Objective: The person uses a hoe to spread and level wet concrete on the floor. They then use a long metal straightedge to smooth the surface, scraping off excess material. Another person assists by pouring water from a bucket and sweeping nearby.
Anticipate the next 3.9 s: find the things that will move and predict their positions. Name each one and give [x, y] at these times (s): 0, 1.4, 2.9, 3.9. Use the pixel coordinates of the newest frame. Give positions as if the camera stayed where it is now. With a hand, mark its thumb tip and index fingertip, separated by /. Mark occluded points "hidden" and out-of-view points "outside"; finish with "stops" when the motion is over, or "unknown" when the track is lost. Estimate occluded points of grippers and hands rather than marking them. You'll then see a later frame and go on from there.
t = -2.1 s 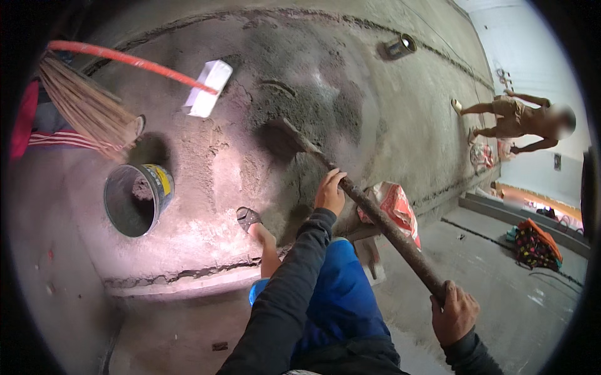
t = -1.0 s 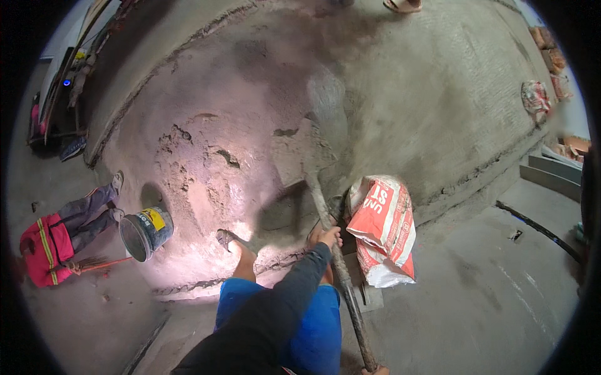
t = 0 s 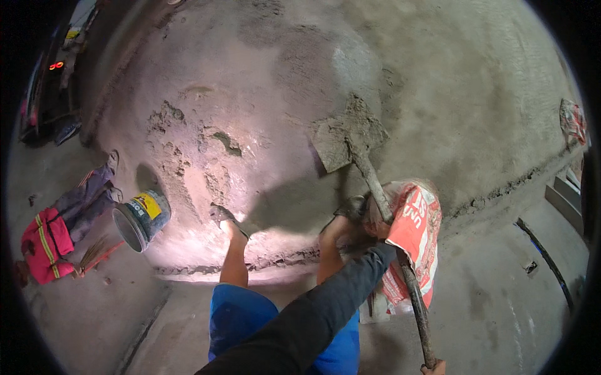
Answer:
long-handled metal shovel: [385, 212] [294, 203] [221, 239] [285, 280]
left hand: [397, 220]/[392, 221] [294, 186]/[292, 191] [228, 252]/[229, 258] [298, 293]/[298, 298]
right hand: [423, 366]/[427, 364] [376, 339]/[385, 337] outside outside

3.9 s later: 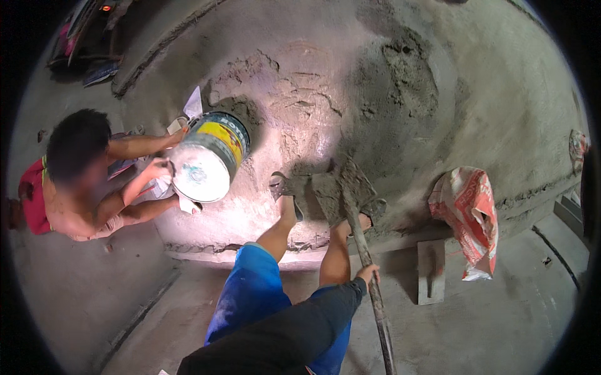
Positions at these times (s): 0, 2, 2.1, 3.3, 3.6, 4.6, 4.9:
long-handled metal shovel: [363, 251] [323, 228] [325, 228] [286, 156] [300, 159] [326, 243] [307, 166]
left hand: [378, 264]/[377, 270] [332, 224]/[332, 232] [335, 228]/[337, 235] [296, 147]/[292, 152] [308, 156]/[301, 155] [338, 253]/[334, 257] [312, 148]/[311, 152]
right hand: outside [373, 366]/[385, 358] [370, 368]/[383, 361] [311, 328]/[311, 333] [320, 345]/[316, 347] outside [330, 289]/[337, 291]

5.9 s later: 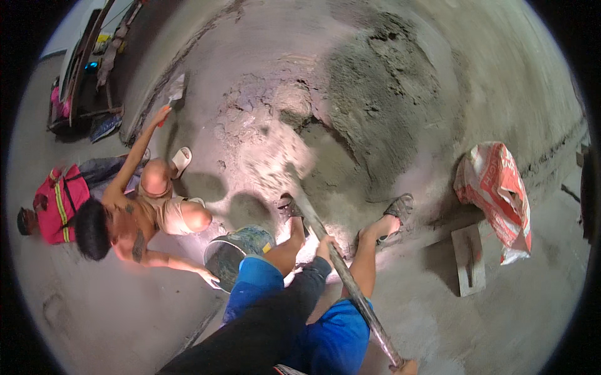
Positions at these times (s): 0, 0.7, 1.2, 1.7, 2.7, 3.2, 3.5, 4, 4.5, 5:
long-handled metal shovel: [322, 236] [303, 179] [302, 177] [319, 204] [334, 227] [355, 257] [313, 173] [303, 190] [298, 219] [344, 228]
left hand: [333, 237]/[334, 243] [308, 165]/[306, 170] [308, 160]/[308, 166] [331, 205]/[331, 208] [348, 239]/[350, 244] [365, 261]/[364, 268] [315, 157]/[315, 163] [311, 189]/[308, 189] [310, 215]/[311, 221] [351, 230]/[351, 236]
right hand: [395, 369]/[404, 364] [357, 302]/[363, 303] [359, 346]/[364, 351] outside/[373, 372] [400, 362]/[407, 355] outside [371, 305]/[378, 307] [365, 330]/[369, 331] [387, 347]/[395, 344] [377, 372]/[387, 369]

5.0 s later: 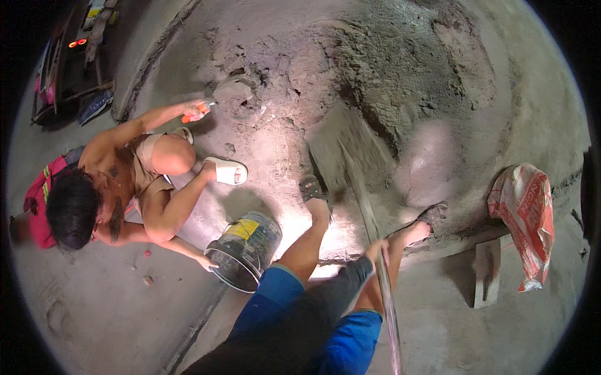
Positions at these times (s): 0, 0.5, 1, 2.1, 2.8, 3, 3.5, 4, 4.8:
long-handled metal shovel: [373, 232] [356, 177] [396, 207] [315, 221] [360, 251] [397, 256] [348, 186] [331, 187] [338, 214]
left hand: [384, 240]/[383, 247] [359, 168]/[360, 178] [414, 238]/[416, 239] [325, 208]/[323, 215] [378, 260]/[376, 261] [411, 263]/[410, 268] [358, 183]/[359, 186] [342, 182]/[342, 185] [352, 214]/[348, 218]
right hand: outside/[400, 374] [412, 337]/[418, 337] [437, 358]/[444, 354] [371, 359]/[376, 359] [417, 365]/[423, 360] [432, 374]/[440, 369] [407, 331]/[415, 328] [397, 315]/[403, 312] [440, 325]/[448, 317]

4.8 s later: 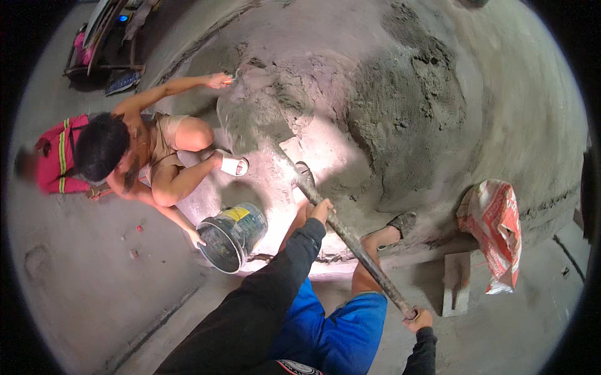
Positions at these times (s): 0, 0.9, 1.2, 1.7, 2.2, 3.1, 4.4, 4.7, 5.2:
long-handled metal shovel: [317, 201] [298, 194] [281, 177] [309, 185] [353, 238] [312, 172] [284, 221] [282, 231] [271, 231]
left hand: [329, 201]/[325, 206] [308, 192]/[307, 200] [292, 174]/[289, 179] [319, 186]/[300, 182] [366, 237]/[365, 243] [321, 169]/[320, 172] [297, 220]/[297, 223] [291, 228]/[289, 231] [276, 225]/[278, 227]
right hand: [404, 322]/[413, 316] [335, 327]/[342, 329] [336, 301]/[341, 304] [375, 324]/[379, 324] [393, 360]/[402, 356] [363, 290]/[370, 291] [412, 319]/[420, 316] [413, 318]/[420, 317] [399, 315]/[408, 311]

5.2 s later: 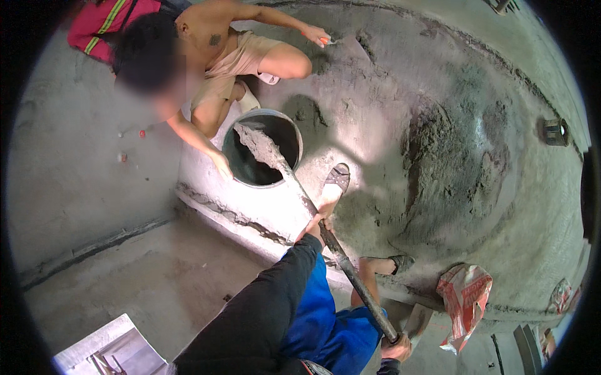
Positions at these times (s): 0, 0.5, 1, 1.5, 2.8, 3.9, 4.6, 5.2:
long-handled metal shovel: [317, 219] [312, 217] [307, 214] [319, 213] [431, 251] [250, 180] [297, 251] [218, 273]
left hand: [325, 215]/[324, 218] [317, 210]/[316, 218] [313, 212]/[313, 215] [333, 223]/[332, 230] [291, 256]/[293, 260] [283, 277]/[285, 273] [269, 255]/[273, 257] [245, 288]/[250, 288]
right hand: [389, 337]/[398, 337] [397, 330]/[406, 329] [393, 333]/[400, 334] [400, 344]/[410, 343] outside unknown

